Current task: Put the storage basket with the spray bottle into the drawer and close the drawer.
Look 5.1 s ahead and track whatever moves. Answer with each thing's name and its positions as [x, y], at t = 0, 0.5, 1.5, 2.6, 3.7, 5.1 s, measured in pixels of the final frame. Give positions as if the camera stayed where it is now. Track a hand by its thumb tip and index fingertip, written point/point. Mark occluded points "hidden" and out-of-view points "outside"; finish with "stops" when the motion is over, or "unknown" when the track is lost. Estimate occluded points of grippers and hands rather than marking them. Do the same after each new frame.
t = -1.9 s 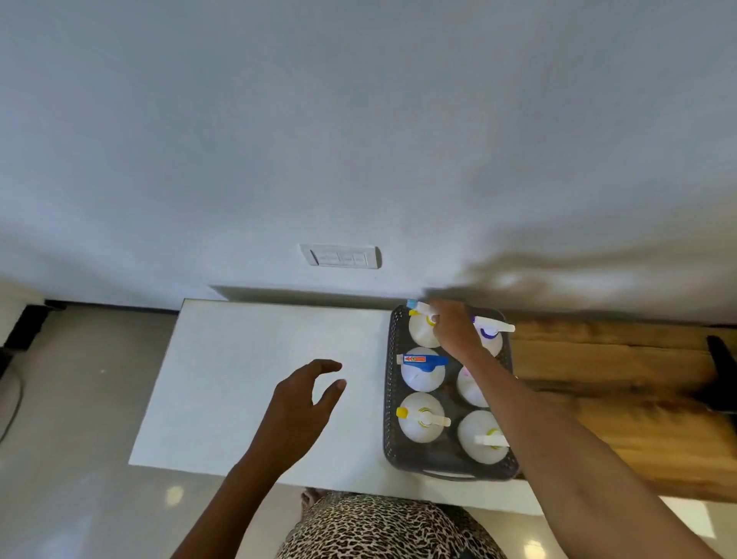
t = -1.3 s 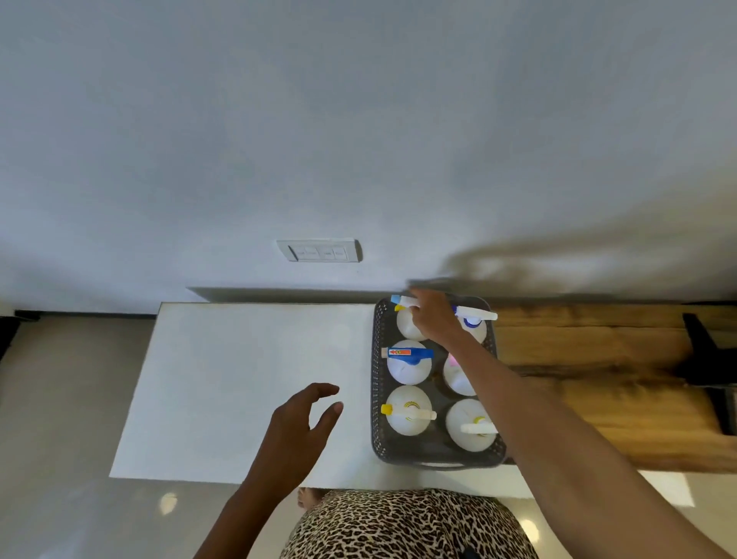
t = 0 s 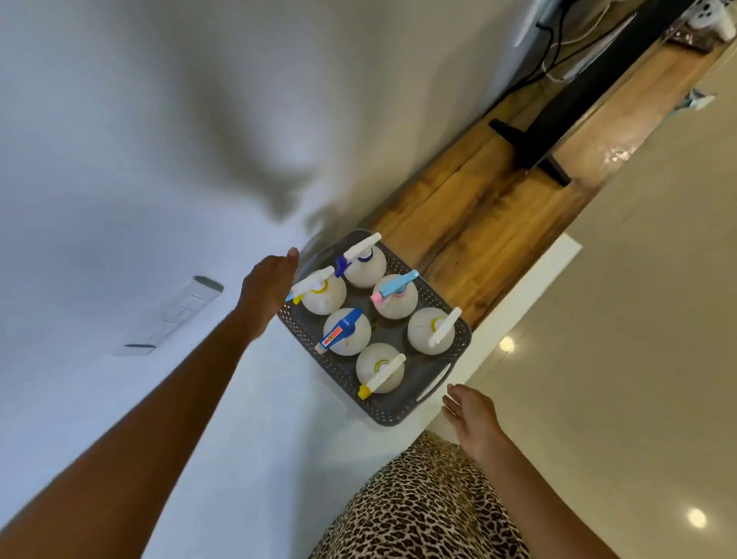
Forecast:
white spray bottle with light blue nozzle and yellow trigger: [321, 292] [318, 291] [292, 362] outside outside outside
gray perforated storage basket: [373, 326] [371, 321] [356, 363] [258, 521] [241, 479] [241, 479]
left hand: [291, 245]/[289, 263] [310, 252]/[307, 260] [267, 343]/[276, 341] outside outside outside
right hand: [450, 389]/[447, 386] [440, 384]/[435, 379] [450, 382]/[442, 380] [308, 463]/[308, 461] [310, 502]/[306, 478] [363, 507]/[353, 517]

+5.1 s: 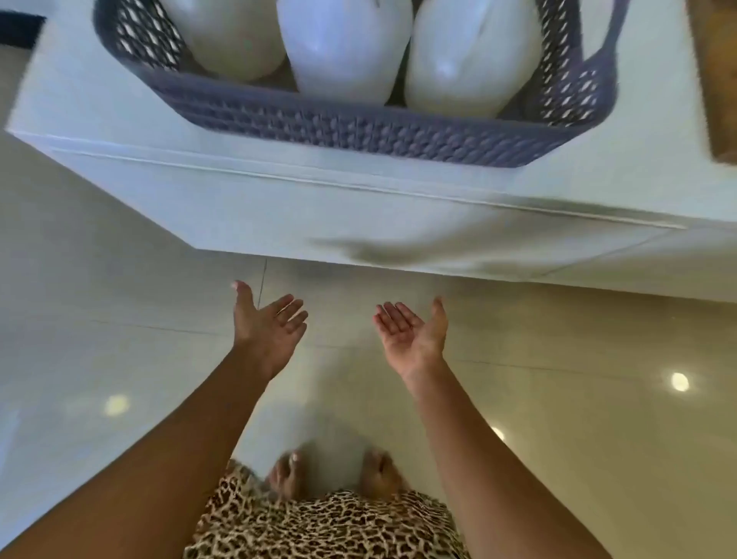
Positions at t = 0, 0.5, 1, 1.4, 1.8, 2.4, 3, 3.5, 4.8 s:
white drawer: [368, 225] [368, 225] [362, 239] [358, 256] [370, 257] [370, 257] [375, 280] [376, 326] [364, 386]
left hand: [244, 281]/[295, 299] [253, 256]/[304, 265] [249, 269]/[301, 287] [243, 309]/[300, 325] [245, 332]/[299, 336] [319, 324]/[277, 236] [296, 444]/[272, 330] outside/[267, 468] [239, 468]/[196, 311]
right hand: [433, 295]/[392, 304] [432, 273]/[387, 267] [438, 289]/[389, 284] [439, 328]/[385, 320] [422, 353]/[371, 348] [380, 334]/[422, 242] [408, 397]/[409, 340] [397, 554]/[403, 480] [454, 452]/[505, 348]

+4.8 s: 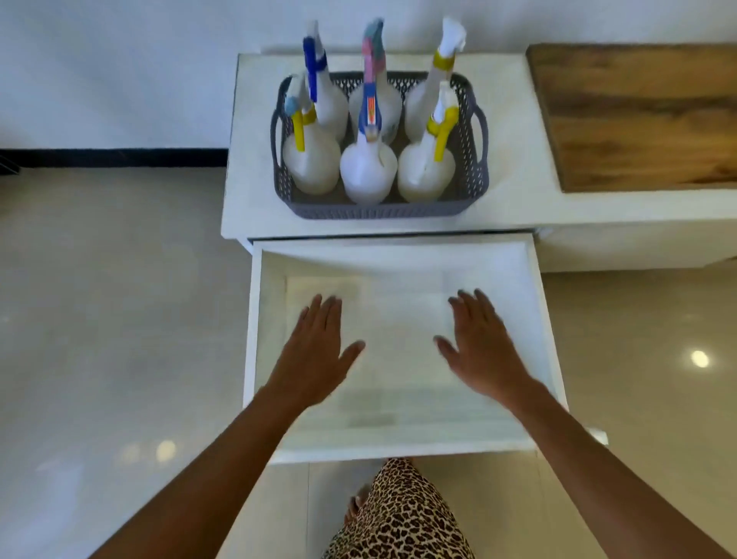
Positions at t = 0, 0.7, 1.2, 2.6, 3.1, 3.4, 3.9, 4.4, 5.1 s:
white spray bottle with light blue nozzle and yellow trigger: [310, 152] [302, 157] [303, 156] [331, 361] [338, 348] [342, 347] [342, 345] [352, 347] [352, 347]
gray perforated storage basket: [380, 148] [375, 160] [374, 158] [401, 347] [391, 335] [390, 331] [389, 328] [397, 331] [397, 331]
left hand: [362, 336]/[336, 290] [265, 151]/[270, 146] [266, 146]/[264, 140] [295, 344]/[296, 342] [312, 339]/[315, 337] [314, 341]/[316, 338] [311, 339]/[316, 340] [317, 358]/[318, 361] [376, 497]/[362, 447]
right hand: [436, 332]/[452, 292] [481, 128]/[471, 136] [478, 133]/[466, 133] [501, 337]/[496, 334] [470, 329]/[468, 327] [467, 331]/[465, 326] [463, 330]/[463, 329] [475, 338]/[484, 330] [429, 501]/[450, 446]

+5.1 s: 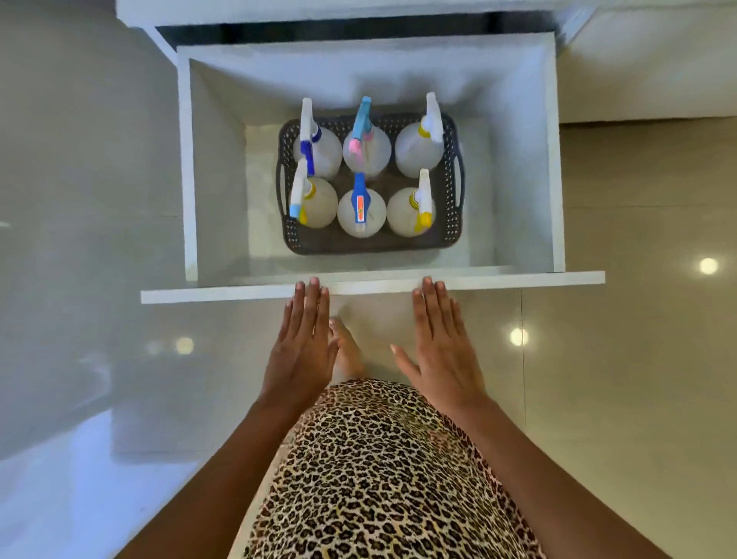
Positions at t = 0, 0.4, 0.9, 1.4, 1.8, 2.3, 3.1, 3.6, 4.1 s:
white drawer: [371, 173] [371, 168] [372, 141] [371, 111] [369, 98] [366, 84] [366, 96] stops
left hand: [337, 342]/[321, 291] [341, 343]/[323, 283] [345, 301]/[322, 226] [338, 230]/[319, 145] [338, 179]/[317, 89] [337, 128]/[310, 33] [306, 69]/outside [288, 42]/outside [286, 35]/outside
right hand: [393, 342]/[421, 289] [396, 367]/[419, 284] [391, 315]/[417, 227] [385, 235]/[413, 140] [380, 181]/[409, 83] [375, 125]/[407, 30] [411, 69]/outside [419, 44]/outside [420, 37]/outside

